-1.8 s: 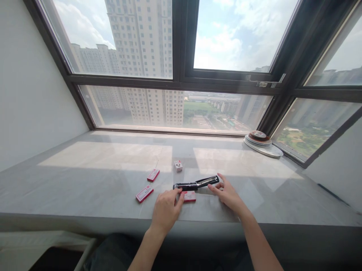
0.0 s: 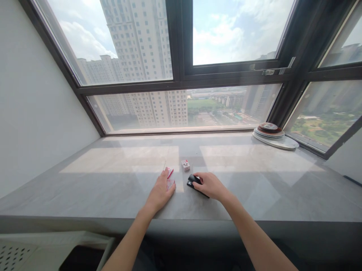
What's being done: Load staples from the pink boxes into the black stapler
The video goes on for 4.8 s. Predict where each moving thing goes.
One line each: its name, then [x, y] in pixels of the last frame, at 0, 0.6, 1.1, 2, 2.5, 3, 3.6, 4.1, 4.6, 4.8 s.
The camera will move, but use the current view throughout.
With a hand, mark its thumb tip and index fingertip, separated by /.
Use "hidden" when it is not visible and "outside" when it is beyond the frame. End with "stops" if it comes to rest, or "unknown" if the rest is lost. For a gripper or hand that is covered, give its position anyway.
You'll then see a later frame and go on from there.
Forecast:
black stapler: [196, 184] [199, 185] [160, 186] [154, 183] stops
pink staple box with sliding tray: [170, 184] hidden hidden hidden [145, 190] stops
pink staple box: [169, 172] [177, 173] [148, 178] [145, 177] stops
small white and pink box: [186, 165] [185, 173] [154, 178] [148, 177] stops
left hand: [174, 184]/[170, 169] [188, 183]/[190, 173] [154, 190]/[159, 180] [148, 184]/[149, 175] [192, 188]/[192, 180] [191, 189]/[191, 189] [191, 189]/[188, 191] [190, 186]/[193, 188] [206, 217]/[207, 197] [208, 229]/[214, 224]
right hand: [194, 183]/[194, 182] [198, 180]/[195, 186] [159, 184]/[157, 182] [192, 180]/[191, 171] [207, 188]/[205, 179] [210, 185]/[214, 193] [210, 187]/[213, 192] [213, 182]/[209, 182] [213, 183]/[207, 178] [213, 183]/[208, 179]

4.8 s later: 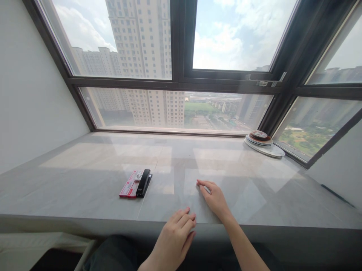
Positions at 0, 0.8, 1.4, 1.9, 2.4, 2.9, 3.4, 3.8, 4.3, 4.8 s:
black stapler: [144, 183] [144, 183] [144, 183] [144, 183] [144, 183] [146, 183] [178, 187] [191, 180] stops
pink staple box with sliding tray: [134, 190] [134, 190] [134, 190] [134, 190] [134, 190] [134, 190] [134, 190] [134, 190] [151, 200] [191, 195]
left hand: [195, 232]/[201, 227] [202, 242]/[210, 227] [201, 196]/[200, 179] [190, 213]/[193, 214] [179, 221]/[182, 201] [175, 231]/[179, 216] [181, 202]/[180, 188] [176, 195]/[177, 184] [149, 204]/[153, 194] [182, 202]/[184, 191]
right hand: [203, 186]/[198, 182] [204, 186]/[200, 186] [211, 183]/[206, 181] [201, 184]/[196, 182] [164, 193]/[171, 180] [141, 182]/[147, 171] [174, 182]/[175, 178] [211, 169]/[205, 168] [201, 196]/[199, 195] [199, 192]/[202, 199]

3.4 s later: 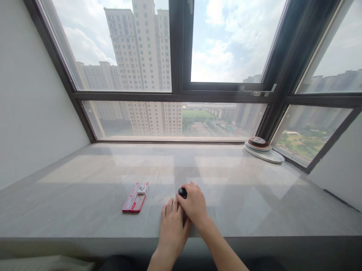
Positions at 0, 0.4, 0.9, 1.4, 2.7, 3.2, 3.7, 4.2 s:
black stapler: [183, 199] [196, 191] [197, 191] [197, 191] [197, 191] [195, 192] [192, 195] [193, 195]
pink staple box with sliding tray: [138, 203] [138, 203] [156, 214] [197, 207] [196, 209] [197, 214] stops
left hand: [188, 215]/[186, 199] [182, 208]/[183, 196] [156, 219]/[158, 208] [190, 215]/[190, 203] [190, 208]/[190, 206] [181, 201]/[179, 195] [181, 205]/[179, 201] [180, 206]/[178, 201]
right hand: [180, 194]/[180, 190] [216, 179]/[209, 178] [208, 208]/[206, 207] [206, 203]/[209, 210] [205, 215]/[204, 208] [194, 202]/[192, 202] [186, 198]/[184, 197] [186, 198]/[184, 195]

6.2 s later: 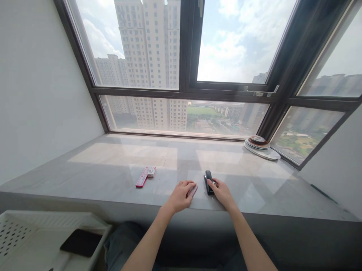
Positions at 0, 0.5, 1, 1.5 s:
black stapler: [209, 182] [204, 186] [204, 187] [200, 184]
left hand: [190, 196]/[198, 185] [193, 200]/[191, 185] [193, 200]/[190, 186] [165, 183]/[163, 174]
right hand: [210, 181]/[210, 181] [208, 188]/[207, 186] [208, 187]/[207, 188] [208, 183]/[205, 183]

